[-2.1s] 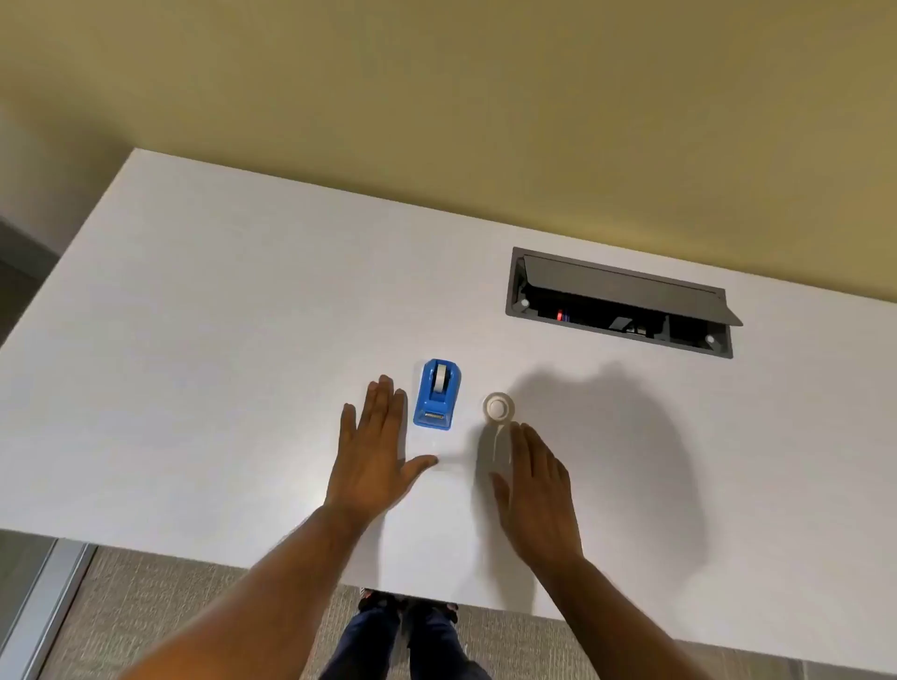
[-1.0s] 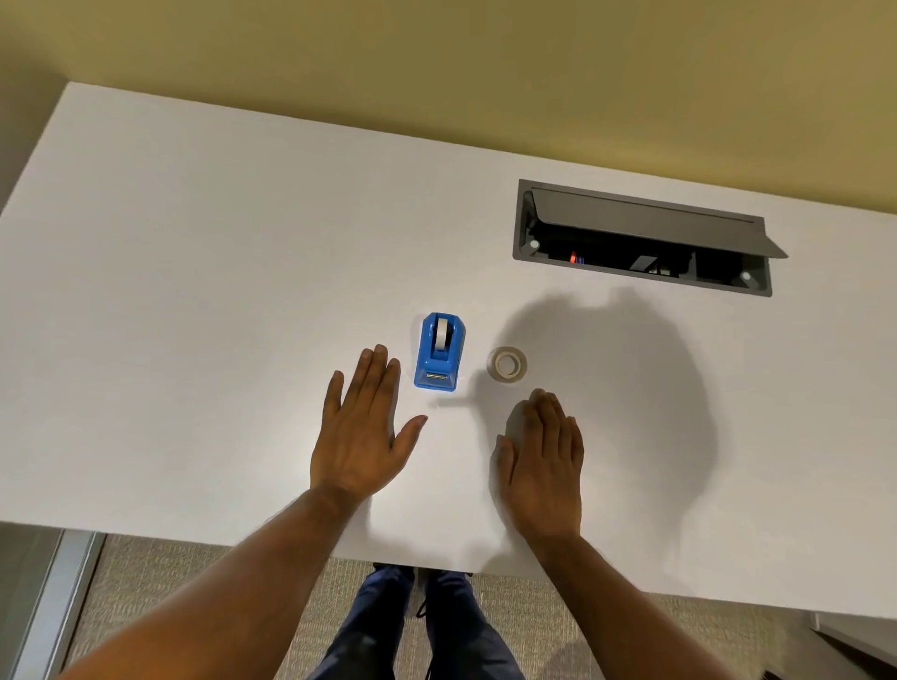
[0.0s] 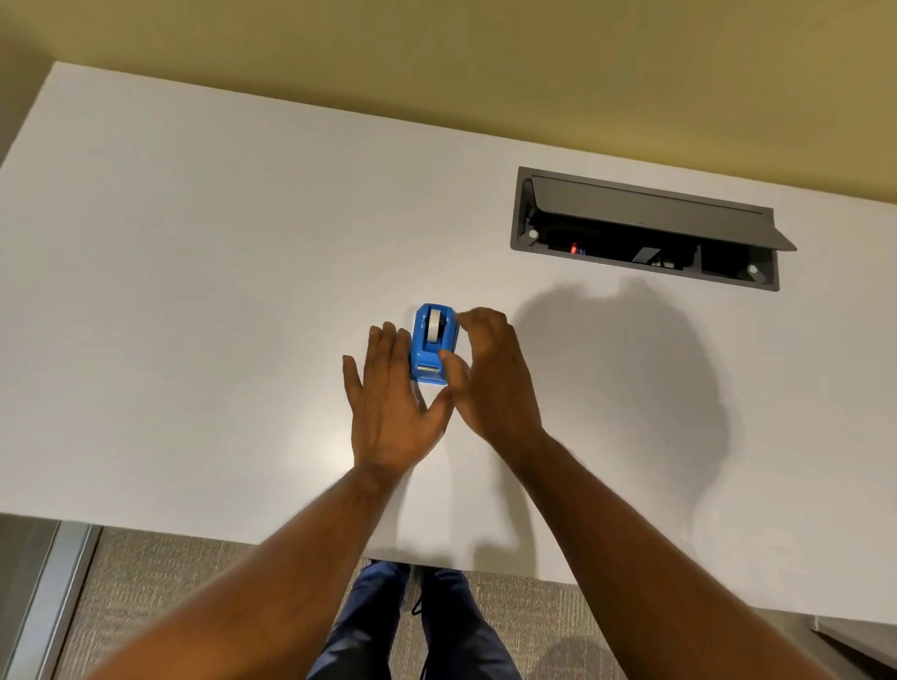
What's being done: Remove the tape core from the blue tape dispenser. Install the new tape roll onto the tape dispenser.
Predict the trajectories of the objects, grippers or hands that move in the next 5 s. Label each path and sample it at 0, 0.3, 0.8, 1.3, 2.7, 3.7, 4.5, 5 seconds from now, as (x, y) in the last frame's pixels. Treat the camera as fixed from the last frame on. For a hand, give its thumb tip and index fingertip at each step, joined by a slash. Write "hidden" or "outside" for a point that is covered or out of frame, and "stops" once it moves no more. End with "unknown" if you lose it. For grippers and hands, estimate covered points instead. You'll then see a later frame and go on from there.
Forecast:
white empty tape core: (435, 324) (435, 324) (432, 322) (435, 325) (429, 387) (420, 385) (359, 343) (353, 335)
black plastic spindle: (440, 325) (440, 325) (439, 323) (442, 326) (439, 391) (436, 391) (459, 384) (470, 388)
left hand: (449, 380)/(403, 335) (452, 369)/(416, 323) (453, 363)/(408, 322) (447, 357)/(406, 321) (426, 404)/(425, 376) (423, 397)/(421, 377) (383, 357)/(364, 354) (381, 349)/(358, 320)
right hand: (447, 349)/(460, 318) (437, 340)/(446, 311) (432, 336)/(439, 307) (431, 340)/(438, 307) (431, 406)/(436, 372) (433, 404)/(437, 380) (458, 394)/(459, 372) (469, 393)/(472, 375)

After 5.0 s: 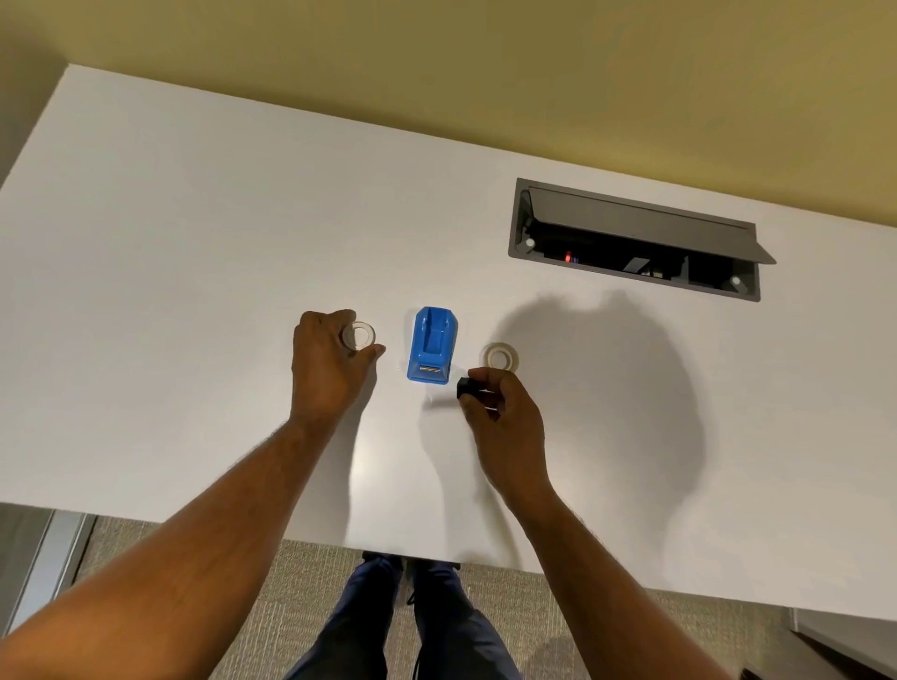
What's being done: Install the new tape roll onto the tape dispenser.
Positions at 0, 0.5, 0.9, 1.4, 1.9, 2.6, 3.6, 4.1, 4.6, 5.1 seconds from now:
black plastic spindle: (469, 388) (455, 374) (457, 362) (441, 356) (439, 353) (436, 345) (437, 340) stops
beige tape roll: (500, 359) (500, 359) (500, 359) (500, 359) (500, 358) (467, 343) (445, 340) (437, 338) stops
left hand: (385, 350)/(363, 322) (433, 358)/(432, 333) (451, 376)/(451, 338) (430, 367)/(438, 339) (429, 365)/(438, 338) (429, 358)/(436, 332) (428, 346)/(435, 323) (426, 345)/(428, 328) (423, 340)/(427, 323) (419, 346)/(427, 331)
right hand: (468, 393)/(472, 376) (458, 381)/(463, 363) (462, 367)/(464, 357) (506, 367)/(512, 353) (483, 379)/(505, 336) (464, 357)/(488, 317) (440, 359)/(464, 316) (434, 354)/(460, 313) (451, 346)/(450, 325) (448, 346)/(451, 331)

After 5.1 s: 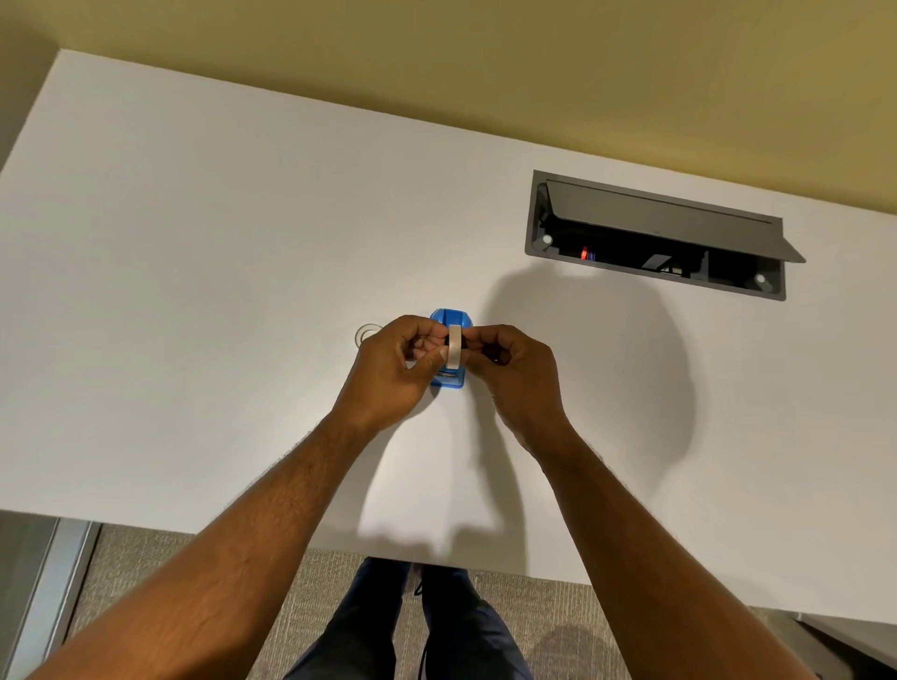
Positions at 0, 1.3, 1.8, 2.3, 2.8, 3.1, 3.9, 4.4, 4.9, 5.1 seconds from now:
black plastic spindle: (460, 345) (447, 327) (454, 329) stops
beige tape roll: (454, 346) (450, 326) stops
left hand: (435, 351)/(443, 336) (426, 330)/(431, 323) (427, 326)/(430, 322) (429, 333)/(436, 322) (426, 334)/(436, 330) (430, 336)/(441, 333) (424, 316)/(434, 304) (426, 331)/(444, 314) (444, 333)/(451, 314) (446, 329)/(451, 313)
right hand: (464, 352)/(467, 336) (469, 331)/(466, 327) (466, 338)/(464, 328) (471, 337)/(466, 332) (474, 341)/(467, 334) (478, 338)/(474, 345) (454, 337)/(464, 309) (482, 336)/(470, 321) (480, 337)/(466, 309) (477, 338)/(465, 318)

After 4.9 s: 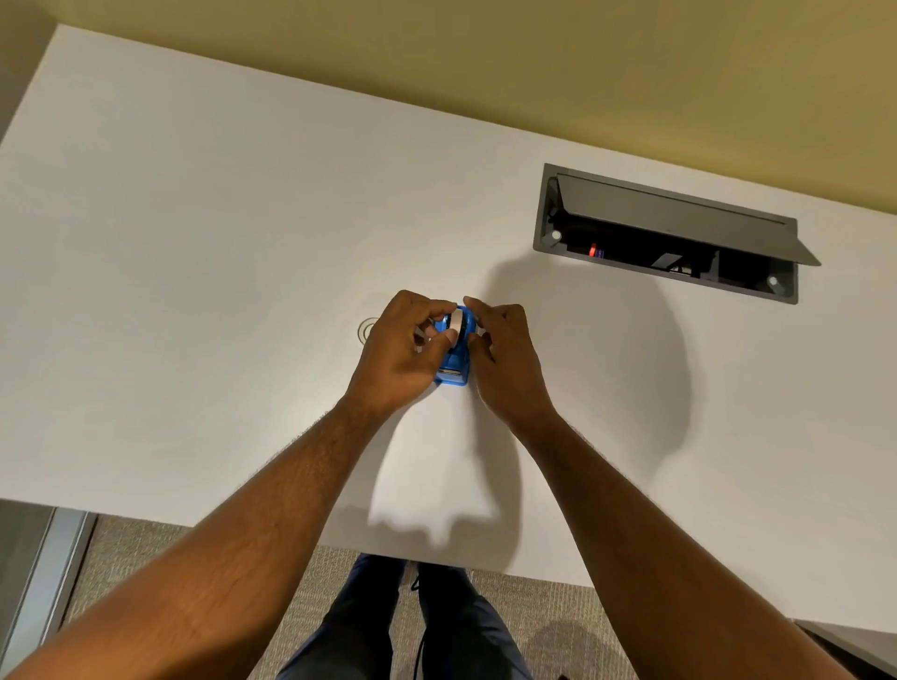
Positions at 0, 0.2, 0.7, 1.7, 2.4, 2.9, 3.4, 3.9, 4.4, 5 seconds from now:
left hand: (449, 330)/(457, 310) (451, 325)/(457, 309) (448, 317)/(451, 322) (450, 350)/(452, 350) (436, 365)/(443, 360) (442, 335)/(436, 355) (450, 337)/(443, 353) (451, 334)/(443, 341) (447, 331)/(441, 345) (449, 343)/(449, 352)
right hand: (485, 334)/(472, 305) (482, 334)/(471, 314) (461, 337)/(464, 312) (458, 337)/(459, 309) (488, 354)/(477, 356) (473, 309)/(462, 298) (461, 310)/(456, 303) (465, 311)/(457, 305) (466, 314)/(459, 306) (476, 343)/(465, 306)

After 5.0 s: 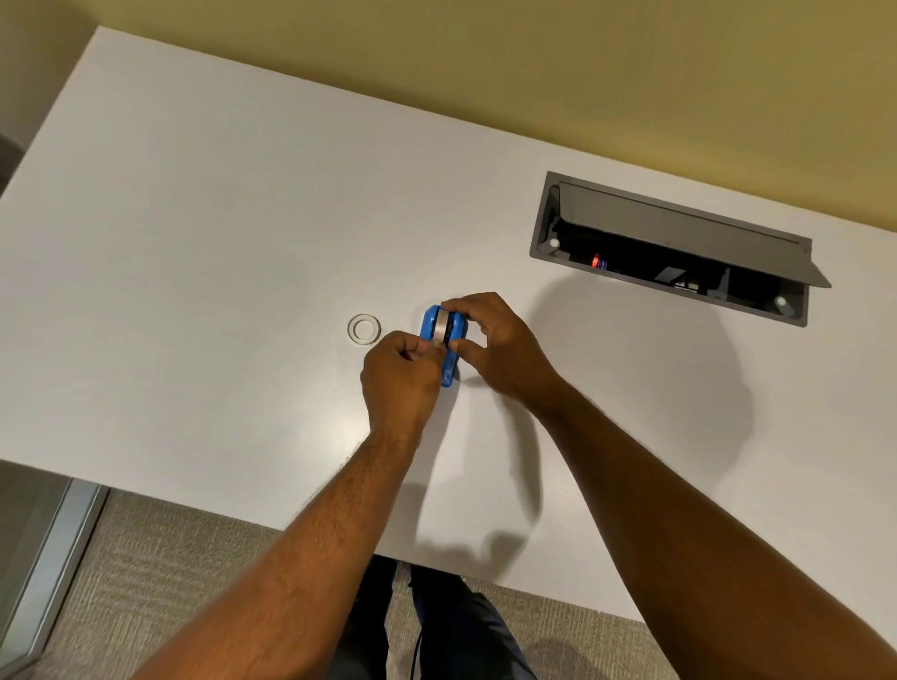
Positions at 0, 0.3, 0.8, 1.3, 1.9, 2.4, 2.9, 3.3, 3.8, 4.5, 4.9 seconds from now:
left hand: (434, 343)/(433, 352) (431, 346)/(432, 350) (429, 362)/(431, 363) (435, 377)/(435, 374) (440, 391)/(444, 381) (443, 388)/(450, 380) (440, 388)/(451, 390) (444, 391)/(452, 395) (427, 369)/(431, 377) (430, 376)/(426, 382) (432, 379)/(421, 374)

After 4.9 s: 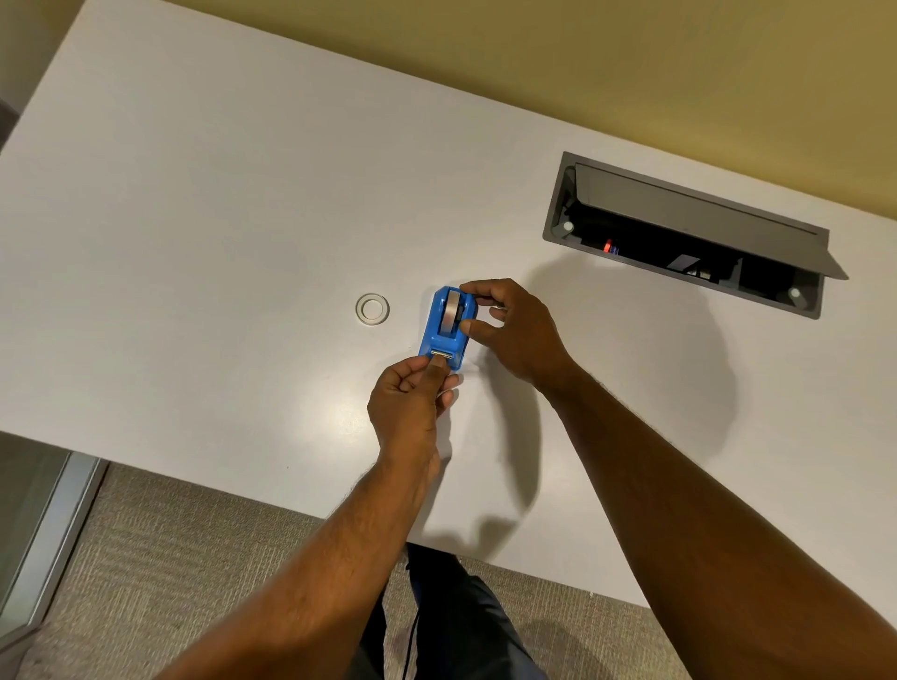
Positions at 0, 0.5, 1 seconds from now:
left hand: (441, 361)/(430, 356) (436, 360)/(437, 373) (436, 359)/(439, 379)

